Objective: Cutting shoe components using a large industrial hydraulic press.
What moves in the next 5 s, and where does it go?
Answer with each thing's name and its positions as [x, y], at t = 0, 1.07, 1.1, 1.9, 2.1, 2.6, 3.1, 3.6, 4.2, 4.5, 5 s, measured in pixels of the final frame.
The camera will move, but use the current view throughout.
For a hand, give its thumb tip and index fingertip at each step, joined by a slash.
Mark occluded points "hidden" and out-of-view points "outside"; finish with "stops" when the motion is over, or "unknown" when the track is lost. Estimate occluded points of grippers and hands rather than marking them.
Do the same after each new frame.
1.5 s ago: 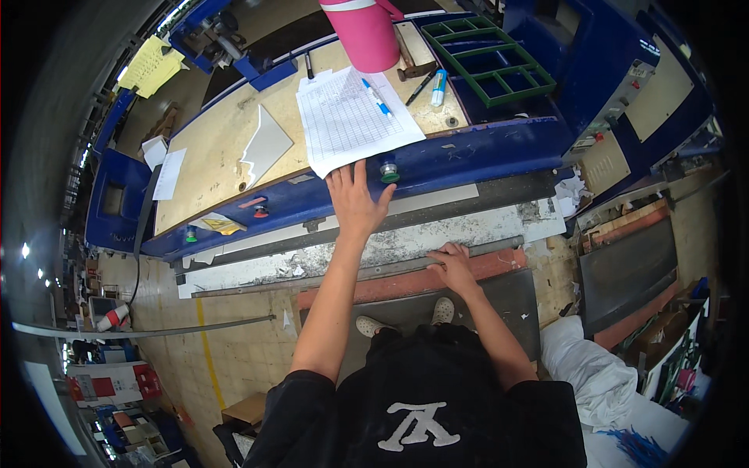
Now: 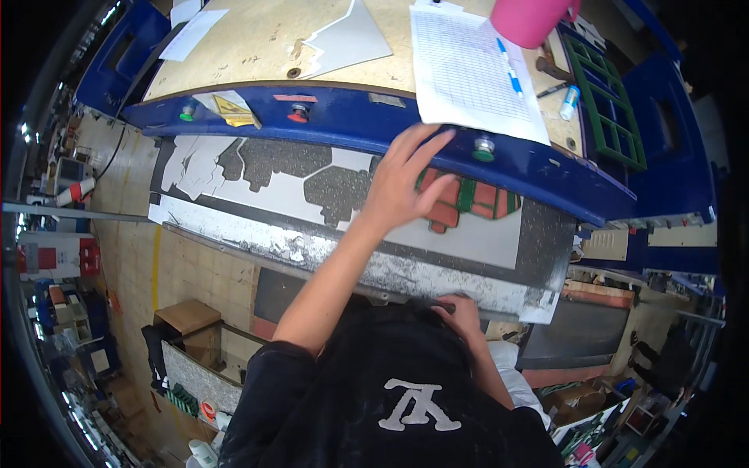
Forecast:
green and red cutting die: [466, 197] [522, 252] [507, 252] [484, 247] [484, 247] [484, 247] [475, 255] [488, 252] stops
sliding press tray with black mat and metal handle: [339, 255] [284, 264] stops
grey die-cut pieces: hidden [444, 215] [444, 216] [436, 206] [440, 216] [450, 220] [398, 232] [367, 231] [234, 178] [228, 173] [242, 171]
left hand: [449, 174]/[449, 134] [425, 222]/[400, 204] [426, 216]/[399, 200] [418, 198]/[421, 194] [410, 200]/[402, 194] [446, 234]/[444, 211] [366, 236]/[367, 227] [325, 248]/[322, 237] [208, 194]/[201, 182] [205, 187]/[201, 177] [212, 187]/[217, 178]
right hand: [436, 306]/[442, 296] [513, 251]/[544, 222] [502, 258]/[532, 224] [414, 213]/[434, 174] [420, 220]/[432, 192] [445, 211]/[460, 197] [469, 240]/[515, 245] [404, 234]/[411, 216] [268, 164]/[273, 144] [261, 152]/[263, 136] [255, 189]/[261, 179]

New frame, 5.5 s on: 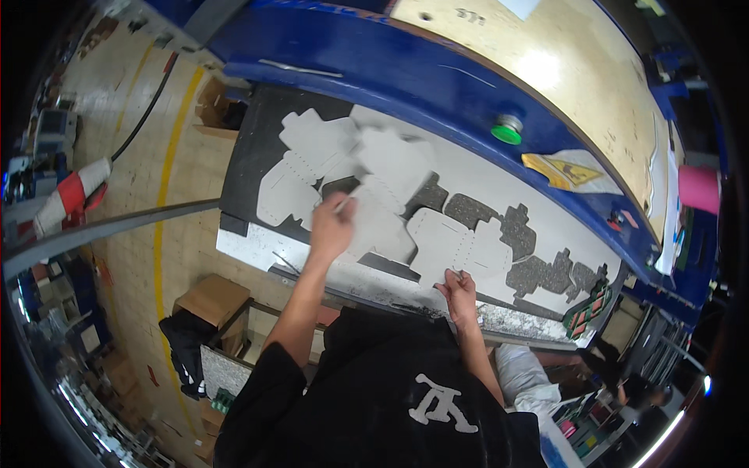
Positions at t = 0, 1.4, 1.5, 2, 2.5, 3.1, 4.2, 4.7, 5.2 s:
grey die-cut pieces: [465, 252] [443, 246] [440, 244] [431, 244] [450, 254] [434, 243] [434, 247] [428, 257] [509, 133]
grey die-cut pieces: [351, 192] [351, 192] [380, 189] [359, 176] [439, 246] hidden hidden hidden hidden
grey die-cut pieces: [302, 164] [302, 164] [302, 164] [302, 164] [302, 164] [290, 176] hidden hidden hidden
left hand: [354, 201]/[351, 205] [409, 227]/[399, 193] [391, 219]/[364, 177] [343, 187]/[334, 184] [402, 194]/[386, 163] [287, 189]/[292, 183] [389, 251]/[427, 207] [393, 258]/[389, 236] [491, 127]/[445, 59]
right hand: [450, 268]/[451, 273] [479, 278]/[503, 239] [479, 278]/[502, 237] [467, 282]/[494, 245] [461, 290]/[497, 254] [467, 290]/[494, 236] [460, 286]/[490, 244] [455, 294]/[484, 255] [619, 269]/[635, 254]

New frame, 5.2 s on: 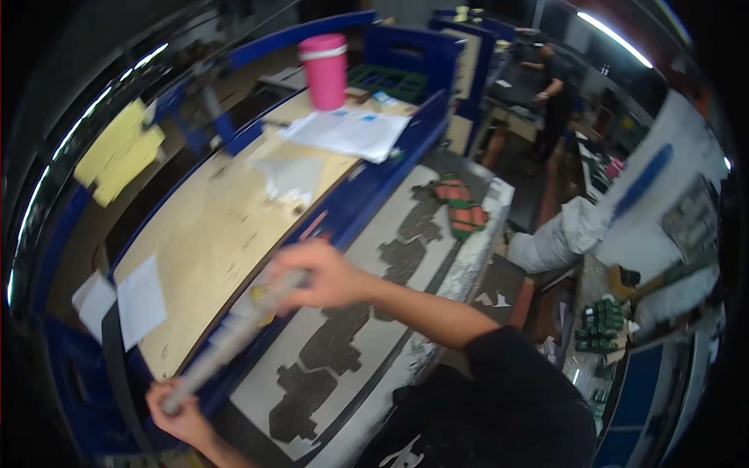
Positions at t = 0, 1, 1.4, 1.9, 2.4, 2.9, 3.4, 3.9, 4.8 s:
green and red cutting die: [460, 207] [460, 207] [460, 207] [455, 198] [457, 194] [475, 193] [363, 252] [362, 273] [362, 273]
large grey board sheet: [357, 281] [357, 281] [357, 281] [357, 281] [357, 281] [357, 281] [357, 281] [369, 280] [379, 300]
sliding press tray with black mat and metal handle: [412, 351] [412, 351] [412, 351] [419, 332] [403, 337] [427, 359] [424, 370] stops
grey die-cut pieces: [232, 337] [233, 270] [229, 273] [220, 217] stops
left hand: [188, 389]/[170, 387] [199, 322]/[199, 257] [204, 310]/[203, 250] [430, 385]/[413, 380] [421, 371]/[410, 372] [434, 382]/[425, 379] [431, 375]/[423, 376] [296, 349]/[302, 364] [327, 375]/[339, 381]
right hand: [278, 309]/[272, 289] [295, 227]/[248, 199] [296, 228]/[243, 207] [450, 229]/[472, 201] [440, 210]/[464, 192] [484, 223]/[485, 205] [396, 264]/[380, 252] [403, 229]/[412, 222] [425, 234]/[434, 240]

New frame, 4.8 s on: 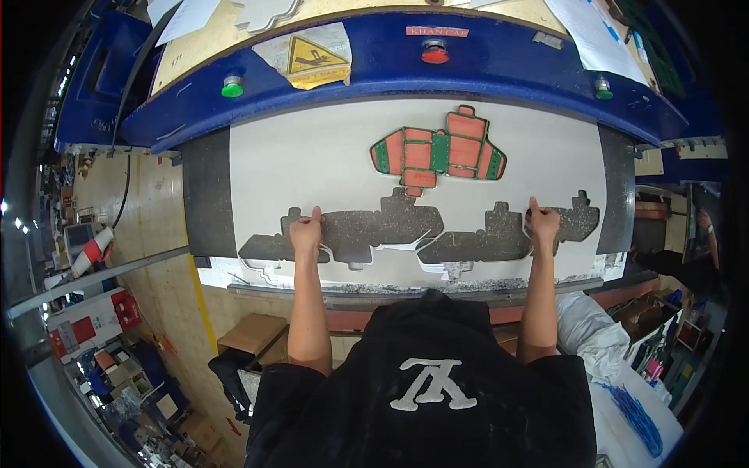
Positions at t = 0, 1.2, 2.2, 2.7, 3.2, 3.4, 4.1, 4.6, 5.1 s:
green and red cutting die: [439, 152] [439, 152] [439, 152] [439, 152] [439, 152] [440, 163] [293, 173] [281, 186] [282, 196]
large grey board sheet: [427, 199] [419, 206] [389, 197] [394, 194] [434, 204] [404, 181] stops
left hand: [317, 206]/[320, 221] [319, 230]/[325, 239] [324, 226]/[329, 231] [323, 222]/[328, 227] [316, 221]/[303, 226] [385, 212]/[358, 158] [282, 222]/[240, 178] [283, 254]/[248, 213] [275, 236]/[229, 202]
right hand: [531, 196]/[532, 210] [519, 224]/[522, 230] [523, 221]/[525, 228] [523, 225]/[525, 231] [514, 227]/[523, 224] [472, 201]/[504, 168] [336, 195]/[339, 177] [313, 216]/[323, 206] [319, 212]/[330, 207]

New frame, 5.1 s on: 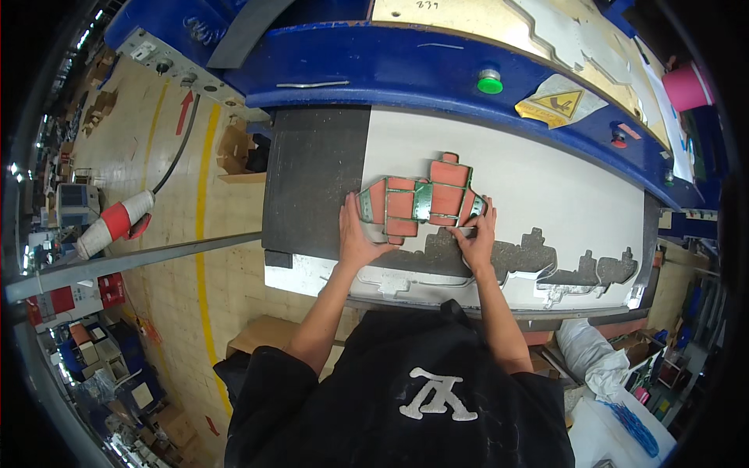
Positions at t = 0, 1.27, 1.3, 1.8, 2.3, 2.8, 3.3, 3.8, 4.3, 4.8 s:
green and red cutting die: [421, 202] [431, 184] [429, 184] [431, 193] [426, 199] [424, 202] [420, 201] [423, 202] [409, 203] [400, 203]
left hand: [397, 244]/[350, 193] [397, 201]/[361, 167] [399, 200]/[364, 167] [388, 208]/[362, 176] [398, 246]/[376, 214] [401, 246]/[378, 216] [404, 247]/[384, 214] unknown
right hand: [452, 227]/[469, 225] [431, 265]/[446, 262] [423, 279]/[436, 273] [455, 230]/[475, 212] [451, 226]/[472, 218] [455, 225]/[477, 216] stops

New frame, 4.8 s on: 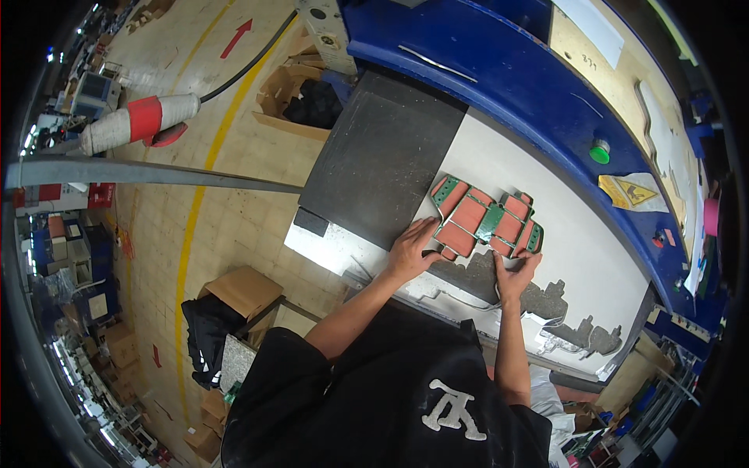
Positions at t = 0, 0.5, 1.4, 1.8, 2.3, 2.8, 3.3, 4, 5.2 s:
green and red cutting die: [488, 221] [495, 223] [538, 241] [585, 252] [585, 252] [585, 252] [585, 252] [585, 252] [580, 314]
sliding press tray with black mat and metal handle: [445, 302] [445, 302] [445, 302] [460, 307] [493, 264] [522, 241] [527, 242] [514, 248] [438, 317]
left hand: [443, 256]/[437, 219] [439, 253]/[436, 218] [447, 262]/[442, 223] [415, 316]/[418, 303] [432, 269]/[438, 257] [459, 238]/[466, 218] [460, 239]/[468, 215] [453, 248]/[452, 232] [434, 218]/[414, 187]
right hand: [498, 253]/[521, 254] [498, 252]/[521, 253] [499, 252]/[526, 248] [494, 277]/[514, 272] [524, 228]/[532, 232] [501, 256]/[515, 244] [510, 271]/[527, 255] [506, 282]/[518, 271] [598, 329]/[614, 309]

